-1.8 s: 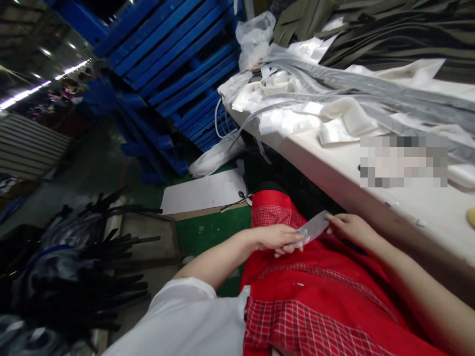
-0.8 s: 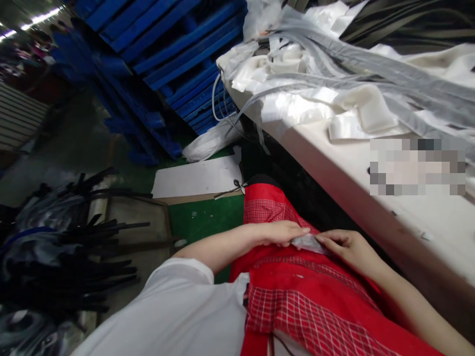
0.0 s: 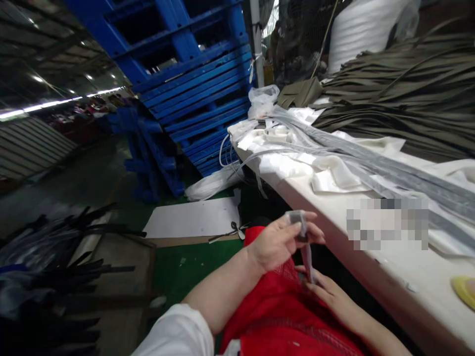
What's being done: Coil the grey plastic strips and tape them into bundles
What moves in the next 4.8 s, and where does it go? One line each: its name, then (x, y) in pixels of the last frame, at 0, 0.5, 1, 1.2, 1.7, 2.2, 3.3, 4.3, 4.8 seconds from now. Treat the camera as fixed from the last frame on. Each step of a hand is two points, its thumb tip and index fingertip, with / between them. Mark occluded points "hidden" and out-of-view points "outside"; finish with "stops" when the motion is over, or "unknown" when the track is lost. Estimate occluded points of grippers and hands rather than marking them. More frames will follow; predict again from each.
grey plastic strip: (303, 237) (332, 246) (331, 254) (320, 267) (333, 246) (315, 239) (317, 252) (286, 189) (317, 225)
left hand: (302, 227)/(315, 222) (328, 260)/(326, 286) (305, 256)/(293, 253) (317, 249)/(317, 297) (318, 239)/(296, 241) (317, 209)/(323, 254) (316, 237)/(287, 261) (270, 168)/(298, 182) (323, 239)/(313, 233)
right hand: (305, 282)/(297, 277) (342, 252)/(336, 231) (358, 278)/(348, 282) (336, 275)/(326, 242) (368, 274)/(349, 275) (320, 258)/(312, 240) (387, 226)/(341, 226) (323, 253)/(309, 247) (357, 269)/(336, 280)

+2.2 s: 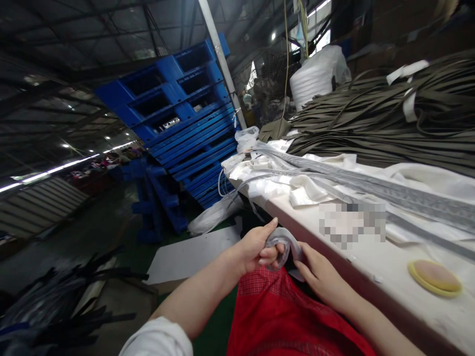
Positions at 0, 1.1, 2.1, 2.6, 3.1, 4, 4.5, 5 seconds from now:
grey plastic strip: (284, 244) (286, 255) (259, 207) (279, 231) (287, 255) (323, 293) (338, 347) (348, 350)
left hand: (276, 219)/(284, 253) (283, 242)/(266, 268) (242, 193)/(257, 200) (286, 242)/(280, 239) (279, 234)/(279, 268) (320, 279)/(325, 268) (342, 312)/(356, 324) (353, 315)/(360, 333)
right hand: (294, 262)/(288, 248) (338, 226)/(307, 231) (298, 258)/(292, 258) (302, 258)/(298, 274) (309, 264)/(305, 260) (326, 302)/(322, 297) (340, 348)/outside outside

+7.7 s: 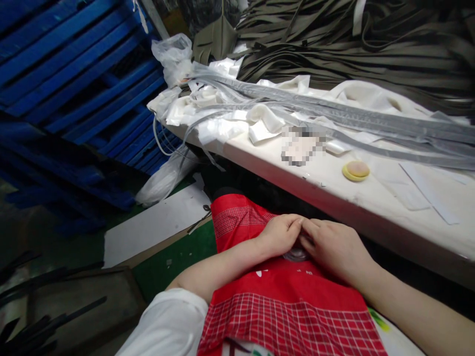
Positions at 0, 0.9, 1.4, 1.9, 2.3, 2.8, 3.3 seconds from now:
grey plastic strip: (296, 252) (312, 247) (308, 243) (301, 237) (316, 230) (322, 227) (327, 223)
white paper strip: (324, 244) (317, 227) (311, 223) (309, 236) (328, 223) stops
left hand: (303, 222)/(313, 226) (313, 233)/(314, 240) (312, 232)/(308, 222) (317, 247)/(307, 235) (336, 222)/(329, 225) unknown
right hand: (304, 236)/(304, 235) (307, 221)/(302, 223) (312, 229)/(309, 229) (313, 233)/(311, 235) (354, 241)/(338, 220) outside outside

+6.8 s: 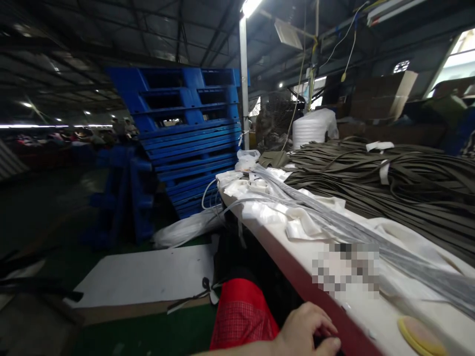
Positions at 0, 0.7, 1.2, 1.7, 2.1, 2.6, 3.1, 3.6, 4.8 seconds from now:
grey plastic strip: hidden hidden (293, 234) (293, 284) (297, 349) (293, 335) (295, 327) (295, 341) (301, 354)

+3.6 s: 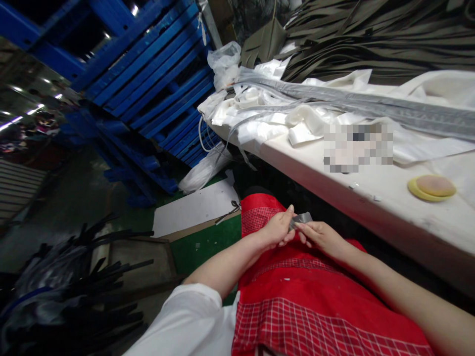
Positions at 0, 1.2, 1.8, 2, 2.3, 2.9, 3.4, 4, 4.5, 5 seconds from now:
grey plastic strip: (301, 221) (305, 227) (302, 230) (305, 234) (292, 199) (263, 176) (280, 180) (295, 206) (255, 144) (290, 177)
left hand: (293, 206)/(302, 235) (309, 240)/(310, 242) (306, 238)/(303, 252) (301, 233)/(310, 252) (283, 197)/(286, 204) (271, 183)/(279, 173) (259, 163)/(285, 180) (292, 177)/(300, 224) (238, 130)/(269, 132) (287, 153)/(291, 194)
right hand: (297, 221)/(303, 242) (302, 235)/(312, 252) (306, 242)/(307, 250) (308, 240)/(300, 229) (305, 208)/(307, 225) (285, 220)/(297, 228) (286, 225)/(279, 234) (295, 214)/(285, 199) (299, 224)/(290, 235) (319, 190)/(312, 174)

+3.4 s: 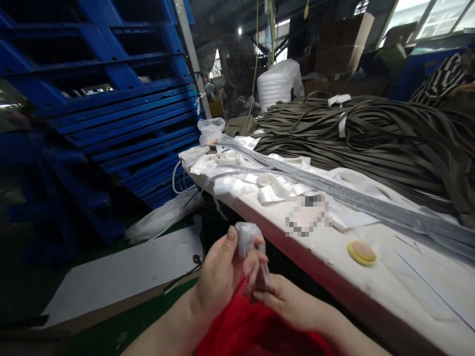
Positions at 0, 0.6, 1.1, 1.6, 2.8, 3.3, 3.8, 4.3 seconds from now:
grey plastic strip: (250, 245) (263, 275) (229, 212) (259, 240) (268, 253) (262, 253) (292, 293) (304, 300)
left hand: (232, 231)/(254, 247) (260, 245)/(267, 300) (218, 205)/(242, 204) (256, 219)/(260, 260) (274, 257)/(258, 271) (248, 224)/(268, 252) (293, 276)/(294, 265) (293, 273)/(303, 277)
right hand: (254, 300)/(247, 313) (264, 283)/(254, 265) (267, 299)/(258, 314) (284, 254)/(278, 236) (282, 262)/(282, 267) (275, 255)/(266, 264) (293, 294)/(293, 293) (300, 300)/(296, 290)

